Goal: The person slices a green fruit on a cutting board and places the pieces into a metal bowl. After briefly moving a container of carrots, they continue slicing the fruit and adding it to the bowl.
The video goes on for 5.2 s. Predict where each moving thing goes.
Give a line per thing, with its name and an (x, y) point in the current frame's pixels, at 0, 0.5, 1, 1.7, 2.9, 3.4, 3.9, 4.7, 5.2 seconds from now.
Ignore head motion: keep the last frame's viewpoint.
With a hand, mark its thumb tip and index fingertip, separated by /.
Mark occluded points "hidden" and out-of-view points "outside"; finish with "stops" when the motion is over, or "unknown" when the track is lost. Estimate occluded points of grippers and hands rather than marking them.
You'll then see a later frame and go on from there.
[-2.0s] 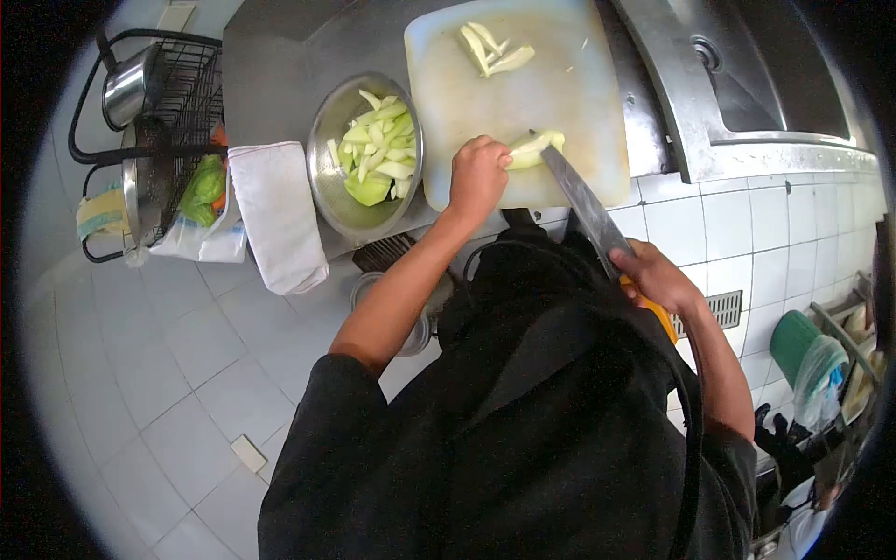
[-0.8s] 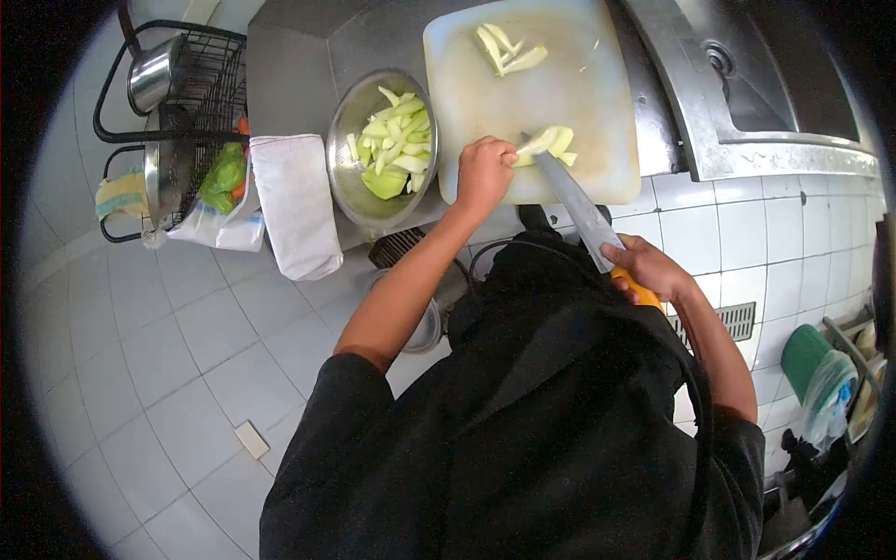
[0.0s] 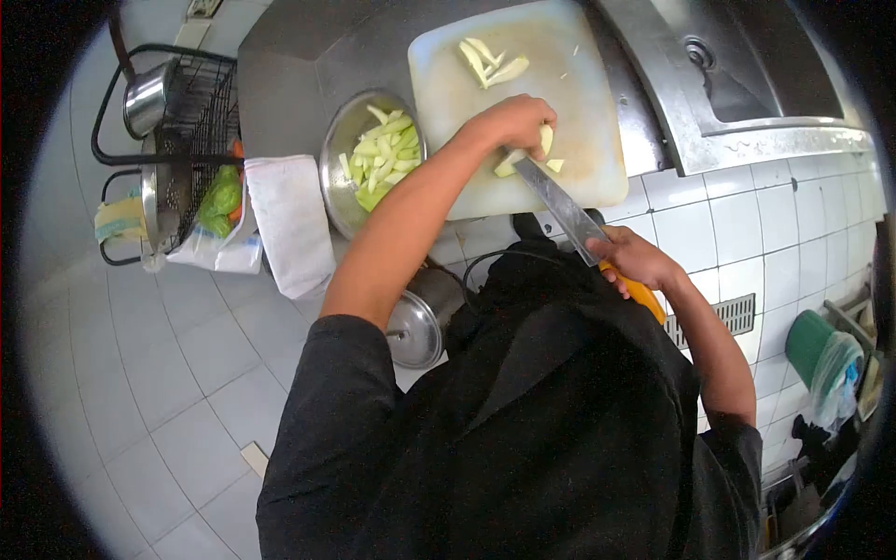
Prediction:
large knife with orange handle: (582, 230) (578, 217) (588, 221) (639, 190) (582, 205) (582, 204) (579, 203) (560, 183) (545, 179)
peeled green fruit wedge: (524, 146) (534, 122) (508, 111) (511, 120) (513, 143) (516, 145) (516, 144) (513, 143) (509, 141)
thin pale fruit core sliver: (546, 139) (508, 114) (473, 94) (457, 70) stops
left hand: (538, 155)/(547, 131) (540, 134)/(535, 110) (480, 98)/(473, 83) (499, 123)/(512, 108) (503, 140)/(497, 137) (506, 137)/(501, 139) (510, 135)/(501, 134) stops
right hand: (591, 242)/(599, 257) (592, 242)/(604, 244) (613, 255)/(622, 255) (660, 221)/(669, 231) (595, 225)/(601, 224) (597, 224)/(608, 229) (591, 218)/(600, 231) (571, 206)/(580, 214) (558, 205)/(569, 204)

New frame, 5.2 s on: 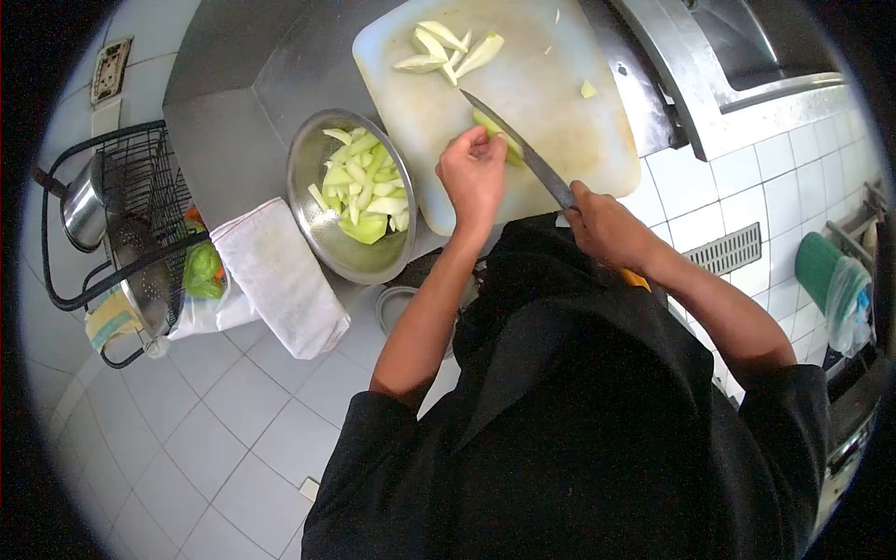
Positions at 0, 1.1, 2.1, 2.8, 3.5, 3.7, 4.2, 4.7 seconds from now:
large knife with orange handle: (552, 182) (554, 189) (602, 219) (632, 225) (630, 215) (612, 197) (595, 208) (575, 187)
peeled green fruit wedge: (498, 139) (459, 155) (440, 158) stops
pale green fruit slab: hidden (531, 159) (535, 146) (523, 145) (517, 145) (515, 148) (518, 150) (510, 129)
left hand: (500, 138)/(481, 130) (462, 168)/(436, 149) (512, 121)/(504, 109) (531, 166)/(525, 158) (530, 170)/(526, 158) (529, 171)/(526, 158) (496, 154)/(493, 147) (499, 153)/(493, 144)
right hand: (572, 211)/(582, 208) (577, 211)/(581, 198) (635, 251)/(637, 234) (662, 265)/(666, 252) (657, 248)/(663, 241) (636, 222)/(639, 216) (626, 239)/(631, 231) (602, 213)/(604, 200)

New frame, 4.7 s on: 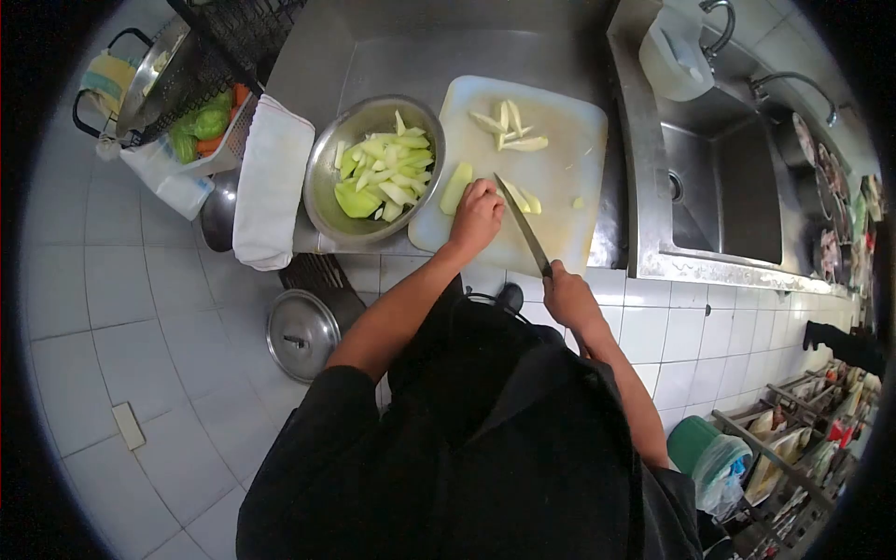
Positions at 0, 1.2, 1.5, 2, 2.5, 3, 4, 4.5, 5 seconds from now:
large knife with orange handle: (539, 256) (579, 271) (577, 272) (577, 279) (578, 276) (563, 277) (545, 258) (534, 255) (572, 243)
peeled green fruit wedge: (455, 188) (455, 188) (455, 188) (460, 181) (513, 218) (522, 213) (509, 210) (513, 208) (523, 208)
pale green fruit slab: (517, 199) (504, 194) (395, 130) hidden hidden hidden hidden hidden hidden
left hand: (500, 209)/(500, 201) (497, 205)/(496, 189) (403, 147)/(385, 134) (462, 200)/(450, 175) (499, 229)/(508, 220) (515, 222)/(517, 215) (500, 217)/(501, 214) (503, 217)/(504, 211) (506, 217)/(529, 181)
right hand: (550, 282)/(554, 275) (582, 298)/(586, 302) (579, 301)/(583, 304) (580, 309)/(584, 302) (581, 306)/(588, 297) (576, 309)/(579, 297) (561, 289)/(563, 281) (550, 284)/(552, 273) (577, 271)/(578, 271)

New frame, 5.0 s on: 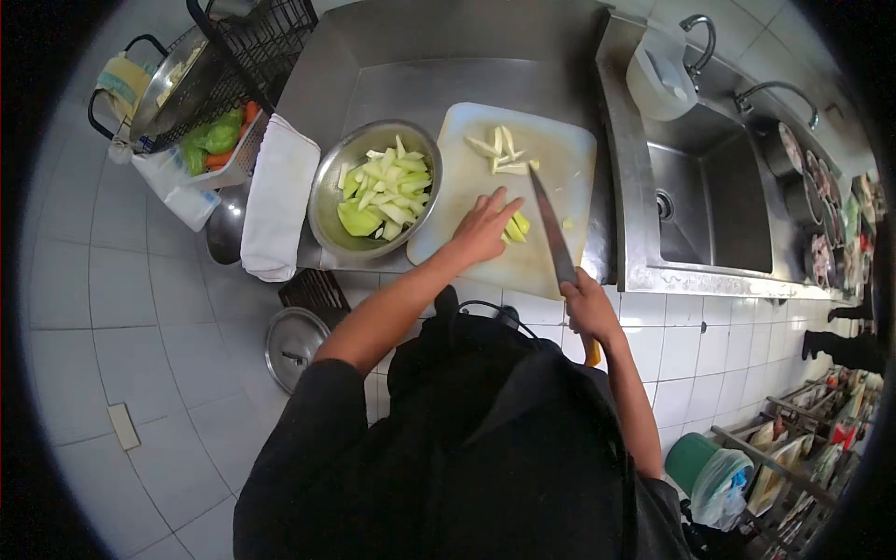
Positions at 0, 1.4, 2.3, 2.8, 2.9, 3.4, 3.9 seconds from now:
large knife with orange handle: (561, 259) (558, 282) (510, 305) (507, 298) (512, 298) (552, 288) (561, 292)
peeled green fruit wedge: (515, 227) (386, 161) hidden hidden hidden hidden hidden
peeled green fruit quarter: (358, 218) (358, 218) (358, 218) (361, 216) (355, 218) (350, 226) (476, 223)
left hand: (499, 235)/(520, 201) (380, 167)/(352, 140) (363, 238)/(350, 202) (365, 234)/(353, 198) (358, 238)/(350, 203) (347, 235)/(342, 218) (458, 234)/(468, 223)
right hand: (566, 284)/(567, 286) (557, 308)/(562, 306) (500, 329)/(505, 333) (499, 324)/(502, 331) (503, 322)/(507, 328) (547, 315)/(552, 317) (565, 319)/(569, 314)

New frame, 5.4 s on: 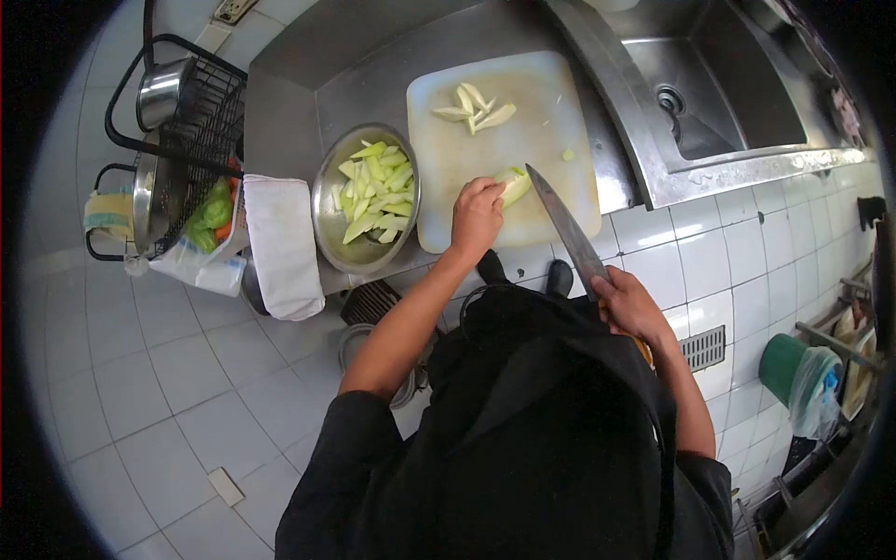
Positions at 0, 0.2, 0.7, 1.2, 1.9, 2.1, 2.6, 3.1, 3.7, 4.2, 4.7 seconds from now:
large knife with orange handle: (585, 258) (584, 256) (583, 255) (579, 251) (577, 246) (572, 242) (583, 144) hidden hidden hidden hidden
left hand: (500, 201)/(503, 184) (497, 201)/(500, 186) (494, 201)/(498, 195) (493, 199)/(498, 192) (490, 200)/(498, 190) (491, 198)/(499, 188) (497, 204)/(499, 194) (236, 271)/(235, 264) (223, 232)/(222, 209) (217, 212)/(216, 191) (198, 229)/(196, 218)
right hand: (596, 279)/(596, 292) (595, 278)/(598, 294) (591, 272)/(594, 288) (583, 262)/(587, 280) (579, 258)/(587, 273) (574, 252)/(579, 267) (583, 181)/(592, 175) (328, 206)/(320, 186) (233, 215)/(232, 200) (245, 228)/(230, 197) (223, 233)/(213, 212)

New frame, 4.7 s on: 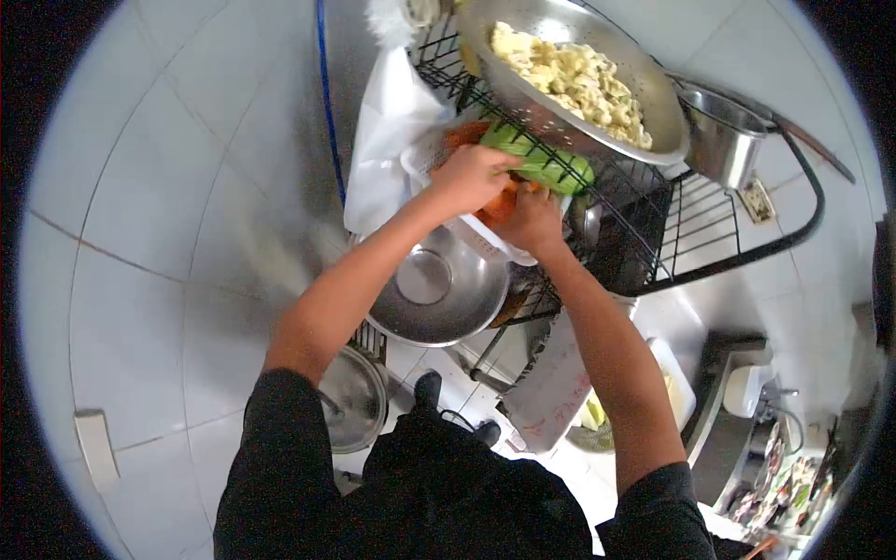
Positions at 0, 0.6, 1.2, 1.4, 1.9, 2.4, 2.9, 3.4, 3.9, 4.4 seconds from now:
large knife with orange handle: hidden (662, 405) (662, 405) (662, 405) (662, 405) (662, 405) (673, 415) (654, 502) (632, 508) (636, 509)
large orange carrot: (501, 204) (741, 460) hidden hidden hidden hidden hidden hidden hidden hidden
white plastic basket of vegetables: (487, 189) (513, 190) stops
left hand: (504, 174)/(515, 159) (388, 242)/(388, 223) (310, 402)/(306, 393) (349, 462)/(340, 453) (381, 484)/(370, 475) (653, 475)/(659, 465) (643, 481)/(650, 470) (632, 469)/(637, 460) (629, 460)/(632, 453) (629, 458)/(633, 454)
right hand: (492, 211)/(517, 180) (723, 483)/(718, 470) (696, 514)/(695, 518) (682, 495)/(681, 497) (710, 537)/(706, 535) (677, 450)/(683, 441) (672, 441)/(685, 428) (645, 516)/(639, 518) (632, 518)/(625, 520) (634, 520)/(631, 523)

